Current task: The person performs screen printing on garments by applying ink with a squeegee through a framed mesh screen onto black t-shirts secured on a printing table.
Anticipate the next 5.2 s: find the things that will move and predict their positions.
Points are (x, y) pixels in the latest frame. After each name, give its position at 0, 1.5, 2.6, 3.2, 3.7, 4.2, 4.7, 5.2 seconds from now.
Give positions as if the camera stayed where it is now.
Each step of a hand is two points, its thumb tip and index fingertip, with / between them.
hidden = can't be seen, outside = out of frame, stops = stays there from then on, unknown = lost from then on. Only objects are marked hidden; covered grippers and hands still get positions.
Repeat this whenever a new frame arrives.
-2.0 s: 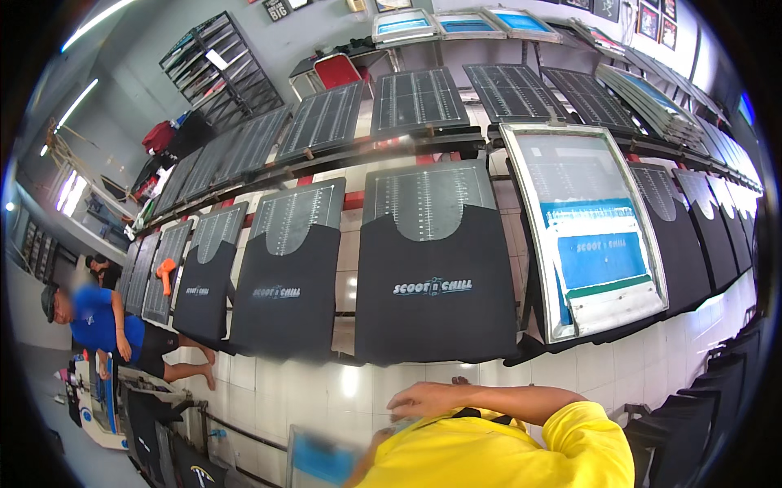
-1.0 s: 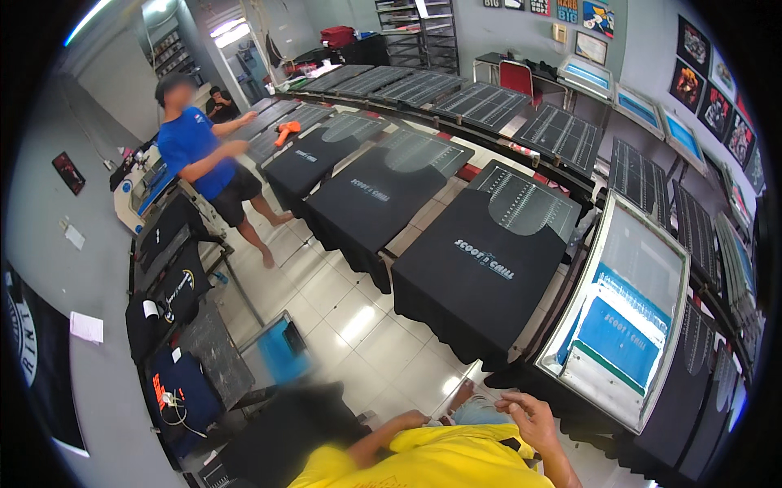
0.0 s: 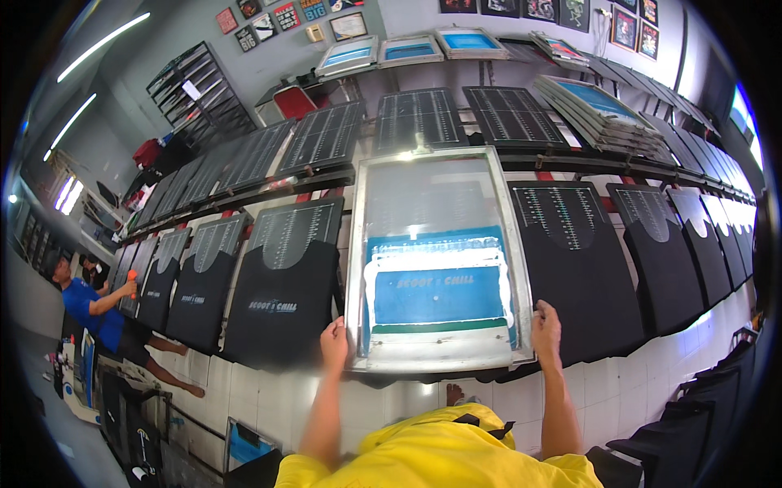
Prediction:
aluminium screen printing frame with blue mesh: (435, 256) (330, 306) (431, 278) stops
metal squeegee with green blade: (440, 343) (440, 343) (440, 343) (440, 343) (440, 343) (440, 343) (434, 367) (437, 358)
left hand: (341, 321)/(343, 317) (239, 384)/(249, 382) (345, 338)/(348, 339) (343, 334)/(348, 335) (344, 338)/(348, 338) (342, 335)/(341, 333) (424, 405)/(431, 409) (435, 395)/(433, 414)
right hand: (537, 314)/(540, 303) (429, 337)/(426, 324) (534, 330)/(532, 322) (534, 326)/(532, 318) (534, 328)/(532, 320) (533, 325)/(534, 315) (466, 394)/(451, 369) (463, 371)/(456, 355)

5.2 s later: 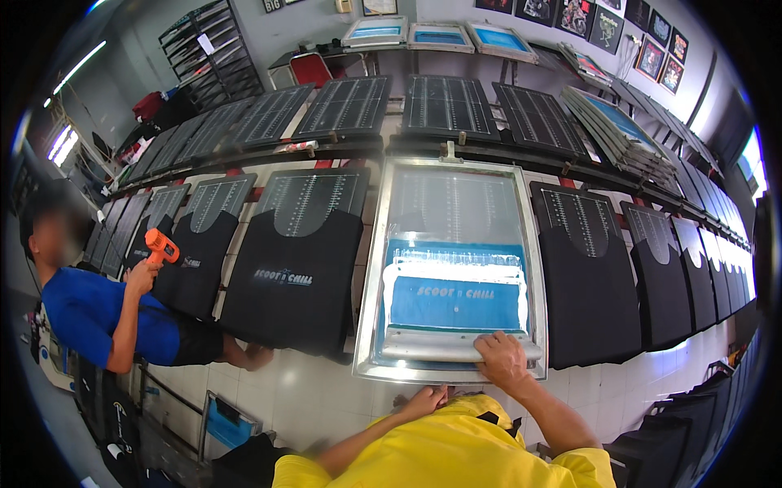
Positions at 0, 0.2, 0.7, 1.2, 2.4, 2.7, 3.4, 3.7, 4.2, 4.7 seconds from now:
metal squeegee with green blade: (458, 346) (462, 309) (463, 264) (463, 329) (465, 303) (460, 352) (457, 362) stops
left hand: (447, 384)/(442, 403) (447, 385)/(439, 404) (446, 386)/(440, 403) (446, 386)/(440, 404) (444, 387)/(439, 403) (444, 390)/(440, 404) (415, 403)/(415, 407) (347, 332)/(349, 324) (350, 337)/(350, 330) (365, 349)/(360, 335)
right hand: (482, 362)/(479, 346) (484, 326)/(484, 311) (480, 279)/(482, 268) (481, 345)/(483, 335) (483, 315)/(483, 306) (475, 374)/(478, 357) (524, 348)/(532, 331) (545, 336)/(545, 329) (544, 336)/(542, 330) (532, 351)/(540, 332)

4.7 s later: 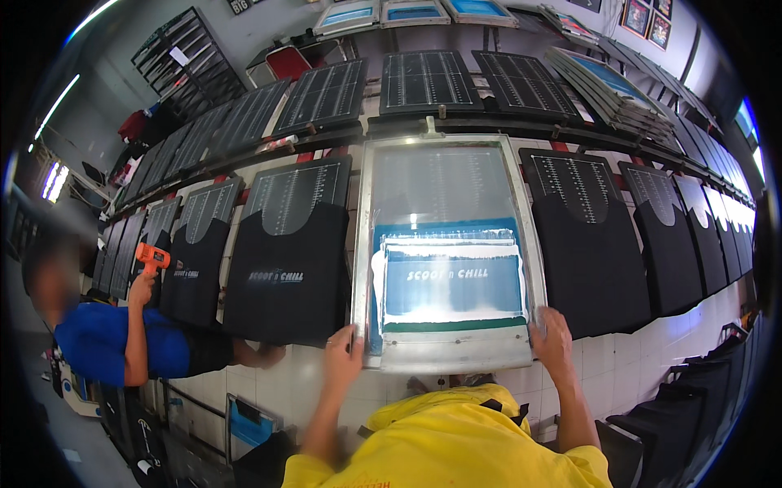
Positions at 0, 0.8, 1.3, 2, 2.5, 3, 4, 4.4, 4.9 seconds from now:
metal squeegee with green blade: (455, 345) (457, 337) (453, 320) (452, 321) (451, 296) (453, 288) (447, 266) (451, 329) (448, 282)
left hand: (360, 340)/(354, 327) (395, 353)/(400, 338) (392, 328)/(397, 314) (384, 326)/(393, 314) (387, 303)/(395, 292) (383, 297)/(395, 281) (382, 274)/(392, 263) (383, 333)/(393, 320) (383, 294)/(393, 277)
right hand: (533, 329)/(540, 308) (521, 347)/(517, 329) (519, 320)/(514, 311) (519, 324)/(514, 311) (516, 302)/(511, 290) (520, 295)/(516, 286) (510, 272)/(506, 263) (518, 332)/(513, 319) (512, 291)/(507, 280)

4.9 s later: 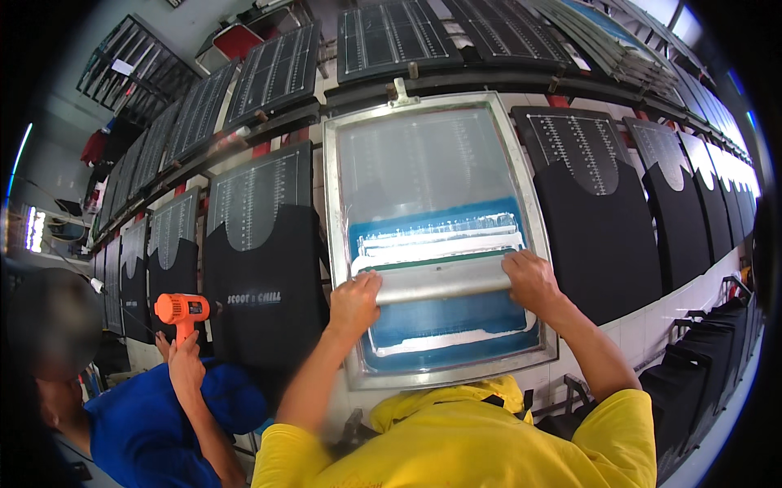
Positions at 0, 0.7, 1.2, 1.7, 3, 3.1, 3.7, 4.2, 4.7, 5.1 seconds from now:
metal squeegee with green blade: (441, 279) (448, 262) (445, 269) (444, 252) (452, 322) (452, 325) (451, 334) (443, 258) (453, 328) (445, 270)
left hand: (369, 302)/(378, 282) (397, 304)/(389, 276) (450, 369)/(456, 380) (448, 369)/(445, 386) (419, 384)/(412, 371) (401, 364)/(398, 346) (386, 352)/(392, 335) (372, 280)/(379, 266) (384, 342)/(391, 327) (373, 289)/(381, 274)
right hand: (515, 282)/(510, 271) (472, 276)/(468, 262) (481, 280)/(478, 271) (479, 267)/(476, 256) (488, 326)/(483, 320) (488, 326)/(481, 318) (525, 332)/(518, 319) (516, 259)/(507, 247) (526, 326)/(518, 311) (518, 266)/(513, 259)

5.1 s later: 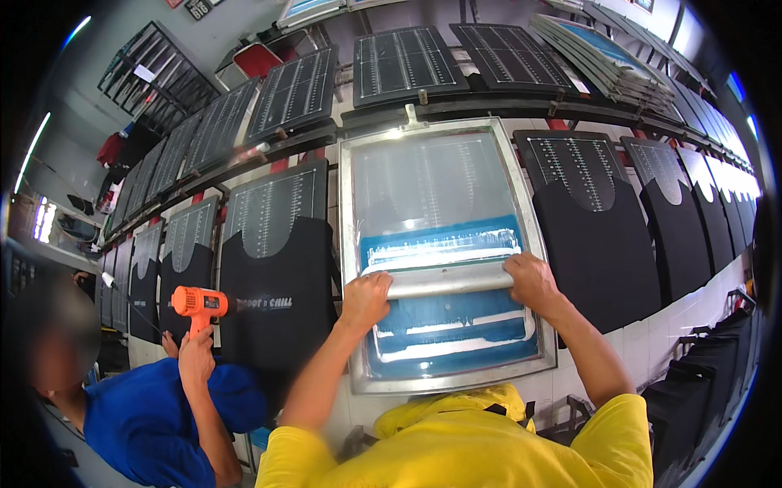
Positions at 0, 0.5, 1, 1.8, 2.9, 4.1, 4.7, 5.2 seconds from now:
aluminium screen printing frame with blue mesh: (439, 249) (439, 249) (440, 249) (435, 247) (447, 243) (474, 248) stops
metal squeegee with green blade: (447, 281) (454, 344) (459, 367) (481, 383) stops
left hand: (379, 295)/(387, 282) (381, 350)/(392, 331) (394, 385)/(399, 361) (336, 343)/(339, 346) (329, 343)/(335, 342) (372, 332)/(376, 331) (384, 332)/(386, 333) (387, 334)/(387, 335)
right hand: (516, 277)/(510, 270) (524, 334)/(519, 322) (503, 380)/(511, 347) (545, 308)/(543, 304) (559, 306)/(559, 299) (578, 307)/(577, 301) (587, 307)/(583, 300) (584, 301)/(583, 292)

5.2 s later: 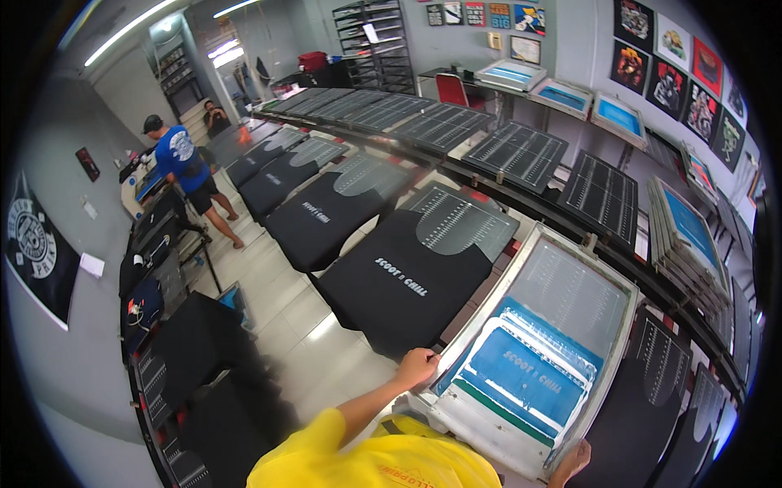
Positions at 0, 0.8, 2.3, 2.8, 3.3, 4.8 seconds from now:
metal squeegee with green blade: (495, 429) (495, 429) (550, 350) (524, 406) (518, 422) (506, 429)
left hand: (438, 357)/(434, 359) (448, 353)/(443, 352) (480, 444)/(463, 459) (480, 446)/(460, 459) (479, 448)/(458, 460) (476, 456)/(470, 460)
right hand: (578, 444)/(581, 438) (587, 435)/(595, 432) (555, 367)/(561, 355) (530, 419)/(536, 408) (520, 440)/(525, 431) (485, 456)/(505, 436)

